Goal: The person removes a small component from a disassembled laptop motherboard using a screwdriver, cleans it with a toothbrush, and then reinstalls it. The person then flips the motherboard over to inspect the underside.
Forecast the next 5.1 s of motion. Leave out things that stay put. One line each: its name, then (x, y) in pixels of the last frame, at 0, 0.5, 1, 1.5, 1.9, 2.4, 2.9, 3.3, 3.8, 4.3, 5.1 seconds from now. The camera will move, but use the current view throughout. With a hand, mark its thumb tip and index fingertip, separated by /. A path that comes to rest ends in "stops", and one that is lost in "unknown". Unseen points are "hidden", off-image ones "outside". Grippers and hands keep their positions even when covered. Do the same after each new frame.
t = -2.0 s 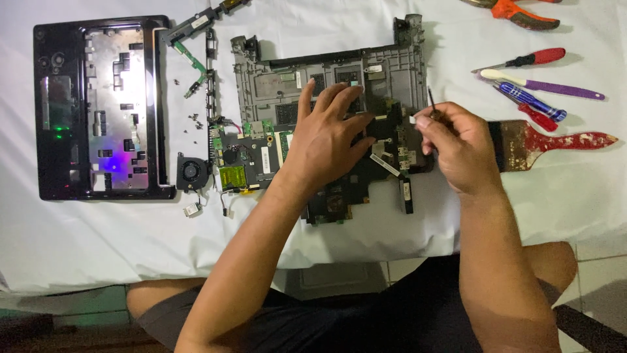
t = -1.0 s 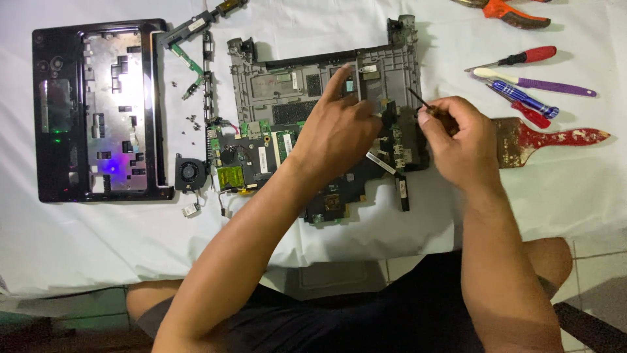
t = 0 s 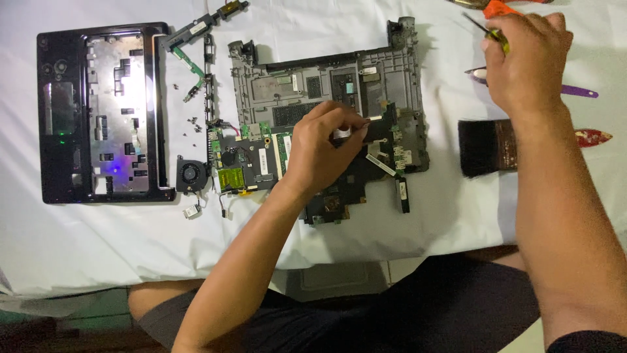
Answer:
small white component: (343, 133) (373, 169) (390, 151) (373, 161) hidden hidden hidden hidden (380, 135) (375, 127) hidden
left hand: (362, 127)/(364, 126) (369, 178)/(368, 171) (368, 177)/(363, 173) (362, 168)/(369, 160) (360, 168)/(368, 179) (362, 163)/(365, 160) (359, 160)/(365, 155) (363, 162)/(369, 155) (351, 144)/(356, 139) (348, 147)/(354, 141) (358, 137)/(370, 116)
right hand: (487, 43)/(487, 25) (380, 172)/(376, 165) (394, 158)/(395, 159) (372, 169)/(373, 161) (372, 179)/(372, 181) (372, 186)/(380, 164) (367, 170)/(377, 162) (377, 159)/(377, 158) (388, 128)/(393, 131) stops

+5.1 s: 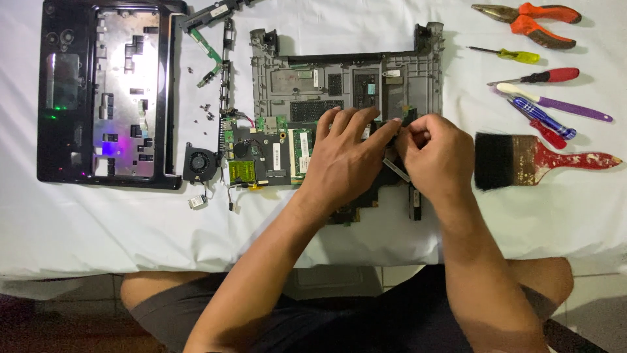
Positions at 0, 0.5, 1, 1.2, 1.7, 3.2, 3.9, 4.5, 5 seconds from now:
left hand: (378, 141)/(395, 121) (385, 135)/(393, 129) (388, 129)/(391, 130) (388, 130)/(397, 130) (391, 132)/(395, 133) (367, 166)/(392, 139) (367, 173)/(388, 141) (353, 196)/(343, 147) (350, 192)/(341, 146)
right hand: (407, 134)/(410, 135) (411, 133)/(411, 134) (415, 131)/(410, 131) (415, 128)/(410, 130) (409, 129)/(410, 134) (413, 128)/(427, 116) (406, 128)/(427, 115) (392, 136)/(430, 112) (396, 177)/(421, 152)

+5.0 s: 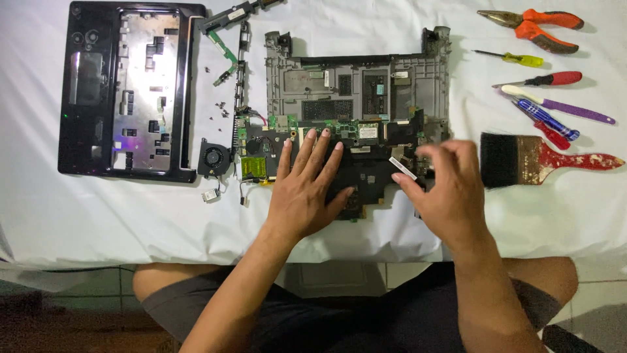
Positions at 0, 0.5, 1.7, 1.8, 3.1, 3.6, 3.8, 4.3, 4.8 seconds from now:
laptop motherboard: (340, 154) (340, 154) (354, 144) (355, 144) (391, 148) (417, 144) (414, 145) (412, 149) (410, 155)
left hand: (352, 189)/(344, 145) (310, 184)/(307, 188) (336, 180)/(334, 171) (338, 180)/(336, 171) (357, 205)/(363, 188) (278, 167)/(278, 159) (291, 162)/(291, 139) (296, 156)/(309, 139) (300, 158)/(307, 156)
right hand: (398, 176)/(422, 152) (406, 174)/(418, 173) (443, 157)/(449, 163) (444, 157)/(450, 162) (439, 174)/(429, 175) (475, 170)/(476, 151) (473, 173)/(472, 150) (471, 175)/(467, 169) (469, 181)/(465, 167)

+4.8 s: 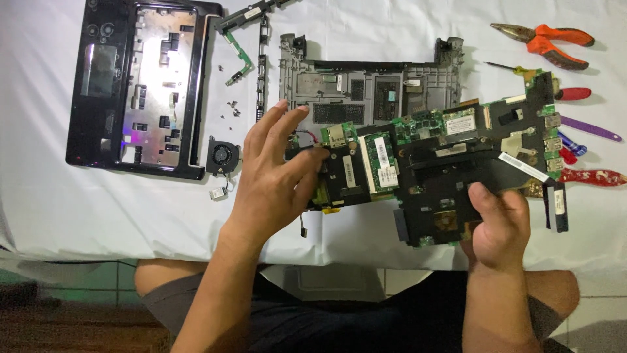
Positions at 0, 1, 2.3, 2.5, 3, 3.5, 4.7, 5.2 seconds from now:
laptop motherboard: (419, 162) (445, 148) (452, 147) (455, 146) (458, 144) (454, 134) (447, 138) (440, 143)
left hand: (314, 159)/(321, 158) (321, 185)/(321, 183) (348, 199)/(348, 208) (347, 205)/(344, 215) (317, 207)/(319, 199) (305, 168)/(306, 162) (307, 182)/(301, 179) (347, 196)/(345, 188)
right hand: (477, 190)/(474, 176) (503, 180)/(496, 180) (511, 180)/(512, 193) (480, 222)/(511, 176) (515, 176)/(514, 173) (513, 164)/(510, 164) (507, 169)/(505, 164) (500, 174)/(501, 184)

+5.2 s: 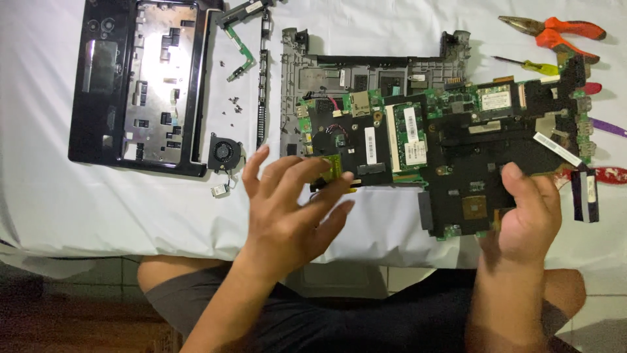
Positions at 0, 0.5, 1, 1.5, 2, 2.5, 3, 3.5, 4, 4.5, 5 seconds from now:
laptop motherboard: (447, 139) (444, 139) (407, 139) (382, 136) (391, 135) (390, 134) (395, 134) (386, 132) (387, 132) (385, 132) (389, 134)
left hand: (352, 193)/(350, 185) (343, 174)/(350, 184) (378, 226)/(377, 193) (369, 209)/(368, 183) (366, 218)/(368, 191) (370, 214)/(371, 186) (369, 213)/(370, 183) (372, 215)/(372, 190) (366, 219)/(368, 193) (363, 218)/(365, 194) (371, 214)/(365, 180)
right hand: (509, 171)/(510, 181) (510, 175)/(506, 162) (460, 178)/(453, 184) (398, 201)/(425, 148) (423, 217)/(441, 176) (412, 216)/(433, 173) (413, 209)/(430, 163) (405, 201)/(432, 148) (409, 209)/(434, 159) (411, 216)/(436, 157) (421, 216)/(443, 152)

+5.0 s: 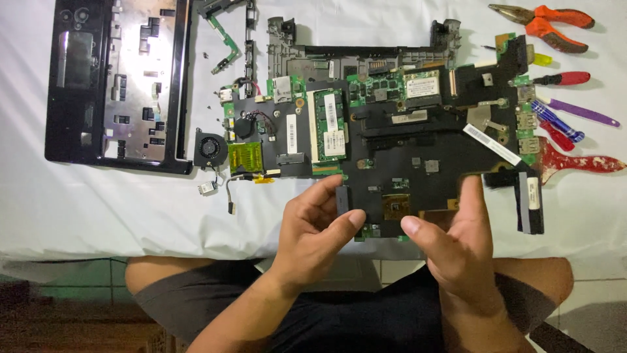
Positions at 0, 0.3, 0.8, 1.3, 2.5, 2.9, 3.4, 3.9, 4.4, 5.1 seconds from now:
laptop motherboard: (376, 132) (378, 134) (373, 132) (365, 122) (360, 111) (362, 112) (381, 109) (377, 107) (371, 105) (331, 78)
left hand: (359, 214)/(352, 179) (356, 213)/(347, 179) (349, 205)/(345, 172) (351, 205)/(342, 170) (345, 188)/(357, 156) (342, 191)/(355, 158) (343, 195)/(350, 158) (339, 189)/(349, 154) (332, 183)/(339, 152) (295, 152)/(298, 123)
right hand: (409, 217)/(430, 150) (413, 224)/(433, 149) (417, 217)/(420, 157) (401, 225)/(414, 160) (380, 205)/(388, 194) (385, 206)/(388, 192) (461, 207)/(450, 201) (581, 207)/(595, 178) (532, 173)/(539, 137) (458, 172)/(481, 124)

